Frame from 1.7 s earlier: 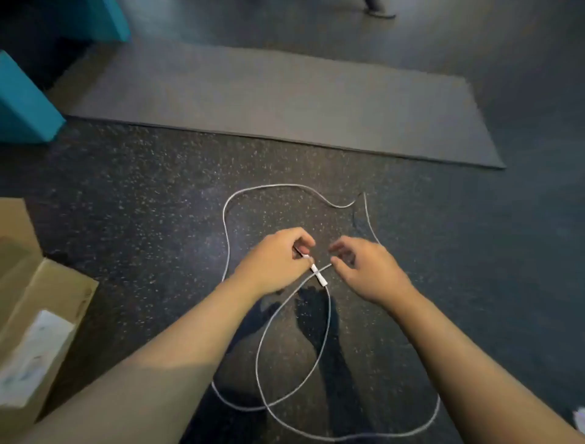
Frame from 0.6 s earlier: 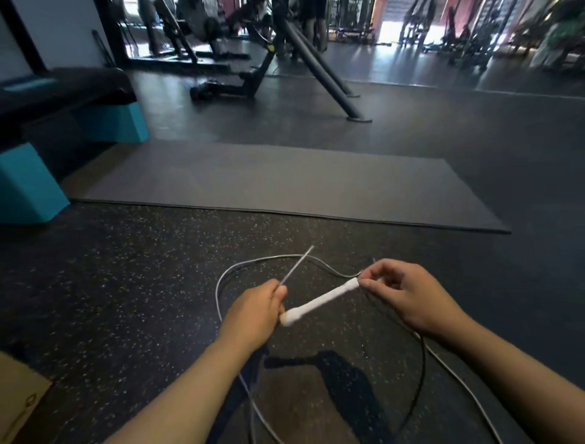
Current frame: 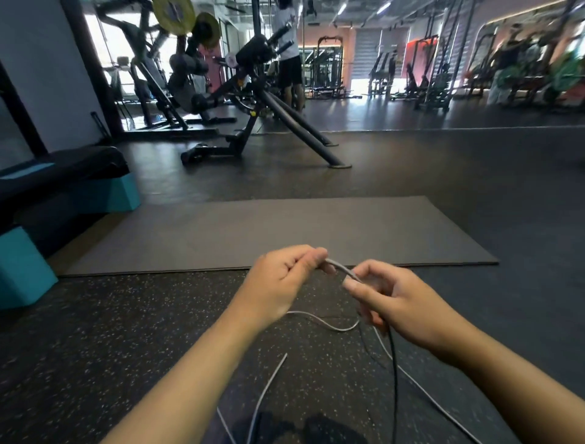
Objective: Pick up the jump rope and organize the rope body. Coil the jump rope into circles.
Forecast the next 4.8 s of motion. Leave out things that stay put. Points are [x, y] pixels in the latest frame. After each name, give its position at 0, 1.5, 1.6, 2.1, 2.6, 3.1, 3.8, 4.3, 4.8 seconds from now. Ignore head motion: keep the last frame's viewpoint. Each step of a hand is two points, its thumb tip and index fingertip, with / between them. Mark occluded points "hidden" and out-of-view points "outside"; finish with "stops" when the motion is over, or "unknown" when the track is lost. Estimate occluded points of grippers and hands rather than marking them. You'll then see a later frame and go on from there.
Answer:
grey jump rope with white handle: [342, 268] [321, 266] [324, 265] [345, 266] [332, 169] [320, 152] [353, 190] [359, 147] [365, 106]
left hand: [312, 237]/[323, 256] [340, 208]/[329, 229] [343, 205]/[334, 228] [380, 203]/[358, 227] [251, 96]/[288, 114] [226, 173]/[263, 164] [428, 83]/[373, 148] [344, 24]/[309, 87] [246, 76]/[283, 104]
right hand: [345, 287]/[346, 298] [340, 233]/[341, 228] [340, 233]/[346, 224] [355, 228]/[372, 194] [413, 198]/[426, 234] [365, 170]/[359, 190] [373, 136]/[361, 160] [437, 162]/[449, 203] [356, 183]/[351, 151]

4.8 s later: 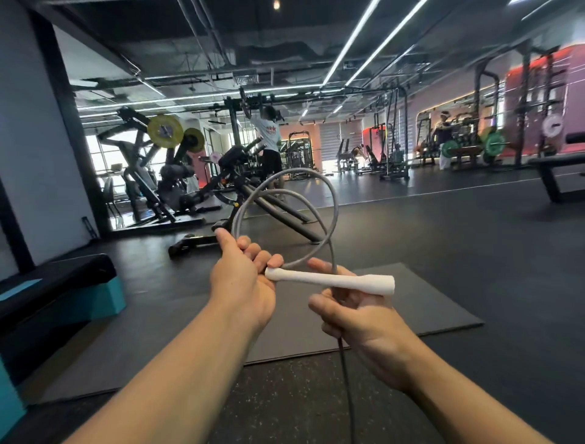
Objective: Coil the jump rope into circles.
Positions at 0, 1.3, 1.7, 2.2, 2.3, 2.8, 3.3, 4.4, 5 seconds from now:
grey jump rope with white handle: [302, 252] [317, 341] [258, 320] [268, 241] [263, 226] [287, 233] [323, 302] [370, 334] [312, 271]
left hand: [220, 228]/[248, 247] [339, 290]/[319, 310] [271, 318]/[237, 317] [228, 217]/[239, 233] [226, 214]/[244, 224] [286, 253]/[305, 250] [308, 249]/[316, 234] [317, 281]/[322, 278] [271, 254]/[260, 262]
right hand: [305, 304]/[302, 275] [313, 315]/[319, 315] [358, 300]/[401, 304] [327, 245]/[306, 262] [317, 253]/[291, 264] [299, 249]/[294, 266] [306, 258]/[329, 287] [325, 308]/[343, 318] [387, 289]/[379, 285]

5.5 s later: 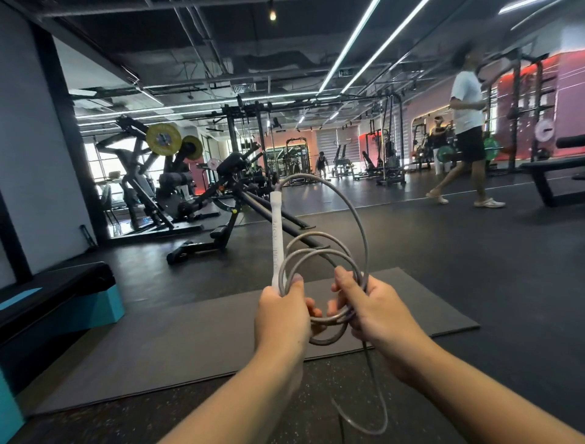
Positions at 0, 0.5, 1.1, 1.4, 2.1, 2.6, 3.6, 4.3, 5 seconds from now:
grey jump rope with white handle: [318, 279] [324, 282] [336, 288] [344, 287] [348, 292] [317, 257] [267, 205] [297, 246] [313, 276]
left hand: [300, 277]/[304, 288] [322, 285]/[306, 275] [291, 257]/[313, 261] [298, 246]/[327, 265] [317, 228]/[338, 267] [301, 179]/[289, 216] [213, 136]/[225, 172] [242, 208]/[260, 234] [275, 243]/[282, 256]
right hand: [337, 267]/[330, 286] [341, 245]/[356, 272] [330, 246]/[345, 265] [333, 244]/[350, 261] [334, 249]/[351, 263] [386, 244]/[397, 276] [366, 273]/[367, 307] [341, 246]/[324, 262] [361, 244]/[335, 284]

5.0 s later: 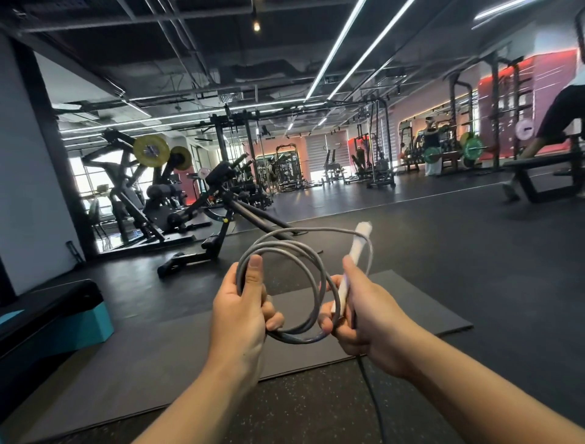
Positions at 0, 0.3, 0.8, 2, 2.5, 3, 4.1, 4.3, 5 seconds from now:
grey jump rope with white handle: [297, 288] [303, 289] [308, 291] [320, 330] [290, 337] [303, 266] [303, 248] [303, 254] [311, 327]
left hand: [256, 257]/[265, 269] [269, 251]/[280, 266] [276, 258]/[283, 277] [322, 313]/[310, 307] [292, 307]/[274, 309] [283, 261]/[293, 275] [329, 252]/[350, 261] [313, 255]/[327, 268] [303, 271]/[315, 247]
right hand: [345, 253]/[321, 295] [324, 277]/[305, 294] [307, 289]/[297, 315] [332, 310]/[354, 314] [370, 300]/[395, 310] [335, 296]/[318, 291] [322, 262]/[322, 274] [322, 258]/[317, 268] [311, 297]/[314, 298]

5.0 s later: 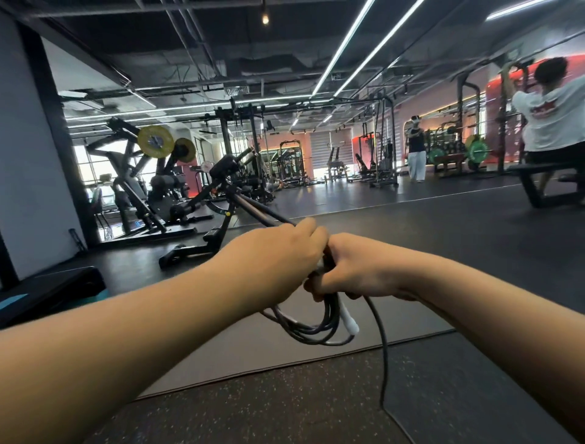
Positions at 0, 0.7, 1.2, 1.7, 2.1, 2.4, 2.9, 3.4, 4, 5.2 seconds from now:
grey jump rope with white handle: [315, 316] [323, 333] [320, 343] [237, 337] [273, 226] [275, 207] [296, 220] [314, 300] [319, 325] [281, 266]
left hand: [309, 262]/[321, 240] [318, 297]/[323, 262] [328, 308]/[314, 309] [249, 307]/[228, 311] [253, 220]/[268, 236] [270, 218]/[307, 224] [303, 235]/[336, 235] [297, 270]/[316, 178] [292, 261]/[299, 250] [285, 234]/[260, 255]
right hand: [316, 288]/[319, 288] [313, 291]/[328, 295] [319, 304]/[330, 310] [384, 263]/[426, 272] [337, 241]/[316, 246] [289, 255]/[292, 227] [305, 240]/[306, 238] [300, 276]/[310, 286] [298, 289]/[297, 277] [319, 201]/[341, 249]

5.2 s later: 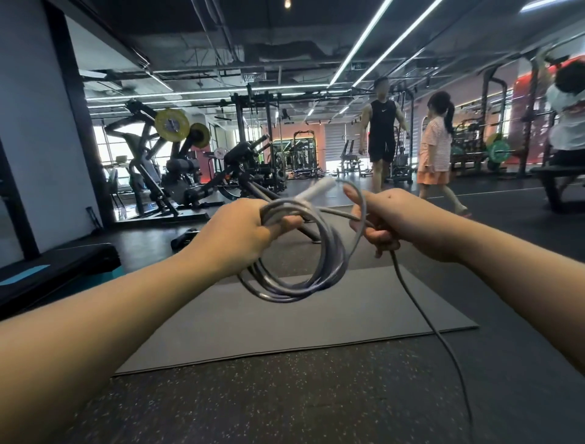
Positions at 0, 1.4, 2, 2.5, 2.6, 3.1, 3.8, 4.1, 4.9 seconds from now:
grey jump rope with white handle: [302, 247] [300, 174] [300, 224] [330, 283] [332, 284] [333, 276] [287, 271] [286, 236] [307, 198]
left hand: [308, 216]/[280, 236] [297, 189]/[332, 194] [302, 232]/[248, 219] [312, 234]/[337, 207] [304, 242]/[317, 225] [314, 241]/[299, 229] [284, 238]/[265, 235] [272, 218]/[267, 236] [308, 207]/[308, 230]
right hand: [343, 186]/[362, 235] [304, 212]/[303, 210] [309, 217]/[316, 242] [327, 261]/[333, 255] [327, 262]/[330, 256] [319, 257]/[333, 259] [341, 225]/[360, 247] [364, 209]/[382, 237] [318, 218]/[312, 230]

